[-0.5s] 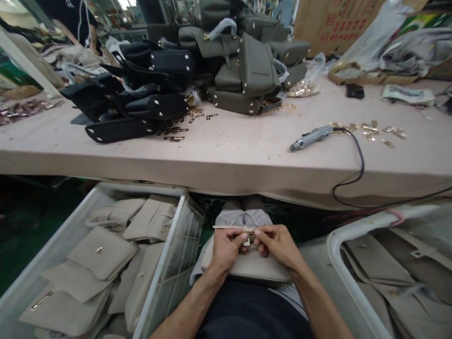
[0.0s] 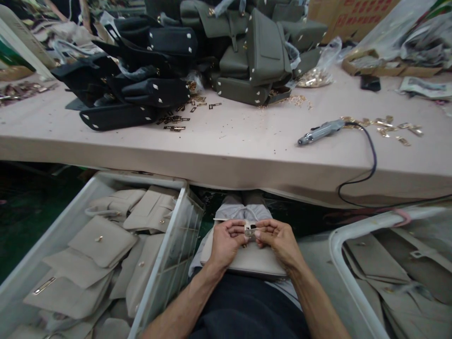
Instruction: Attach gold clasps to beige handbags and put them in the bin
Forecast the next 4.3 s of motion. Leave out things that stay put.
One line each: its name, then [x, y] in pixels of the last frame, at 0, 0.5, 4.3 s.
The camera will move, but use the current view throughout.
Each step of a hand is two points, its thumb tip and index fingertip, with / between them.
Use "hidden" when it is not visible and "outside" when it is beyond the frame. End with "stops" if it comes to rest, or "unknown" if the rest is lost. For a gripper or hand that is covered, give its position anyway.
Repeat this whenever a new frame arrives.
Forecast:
left hand: [252, 239]/[246, 225] [250, 235]/[247, 225] [258, 227]/[259, 226]
right hand: [256, 233]/[256, 227] [251, 224]/[248, 223] [250, 217]/[252, 225]

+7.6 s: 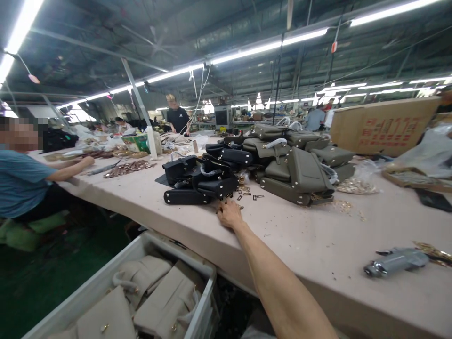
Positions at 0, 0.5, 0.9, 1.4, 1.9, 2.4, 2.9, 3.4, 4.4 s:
gold clasp plate: hidden hidden [254, 239] outside outside outside outside outside outside
right hand: [219, 211]/[220, 208] [229, 219]/[230, 222] [256, 244]/[256, 247] outside outside outside outside outside outside

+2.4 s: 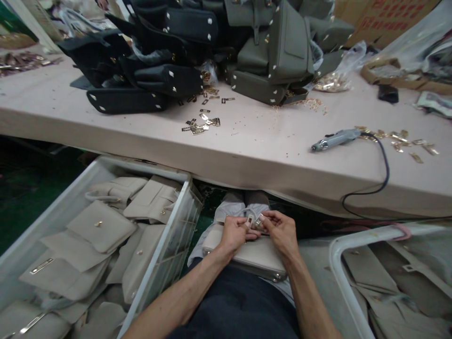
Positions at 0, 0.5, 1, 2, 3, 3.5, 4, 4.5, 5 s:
gold clasp plate: [257, 223] [250, 223] [248, 226] [249, 227] [248, 225] [249, 223] [250, 225] [253, 224] [258, 223]
left hand: [257, 223]/[258, 225] [257, 228]/[258, 228] [255, 234]/[256, 231] [256, 227]/[257, 231] [253, 228]/[257, 226] [252, 227]/[257, 226] [253, 225]/[254, 230] [256, 231]/[261, 229] [253, 234]/[260, 220]
right hand: [259, 217]/[260, 216] [253, 218]/[253, 217] [251, 220]/[250, 218] [251, 220]/[250, 219] [252, 225]/[248, 219] [251, 227]/[247, 217] [252, 229]/[247, 222] [258, 230]/[253, 221] [261, 230]/[256, 220]

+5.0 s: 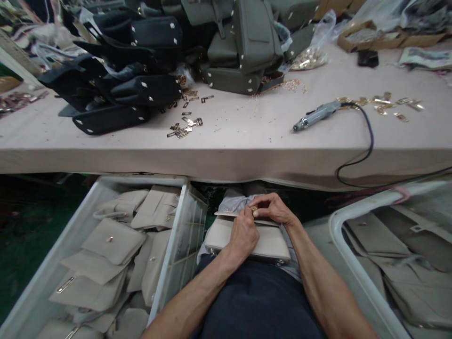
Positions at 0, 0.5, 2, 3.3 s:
right hand: [255, 215]/[251, 207] [255, 214]/[252, 207] [253, 211]/[247, 206] [311, 135]/[311, 132]

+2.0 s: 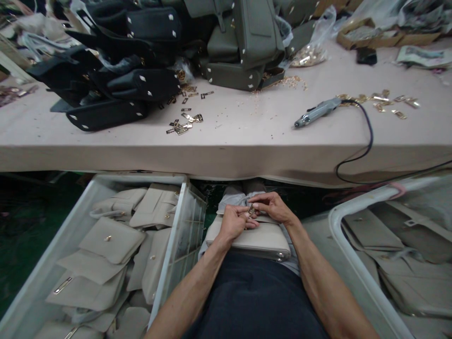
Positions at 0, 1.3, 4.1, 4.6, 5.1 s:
beige handbag: [251, 236] hidden hidden hidden [239, 218]
gray electric screwdriver: [319, 112] [319, 112] [312, 99] [311, 99] [325, 104]
right hand: [255, 207]/[249, 203] [314, 131]/[314, 128] [324, 73]/[316, 87] [321, 76]/[316, 88] [335, 72]/[332, 88]

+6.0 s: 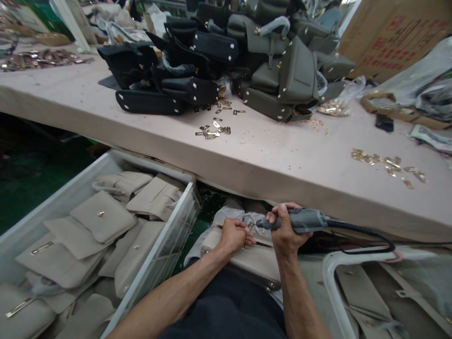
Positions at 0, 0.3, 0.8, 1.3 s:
gray electric screwdriver: [297, 221] [291, 220] [278, 219] hidden
right hand: [282, 205]/[285, 208] [275, 205]/[277, 208] [257, 208]/[262, 212] unknown

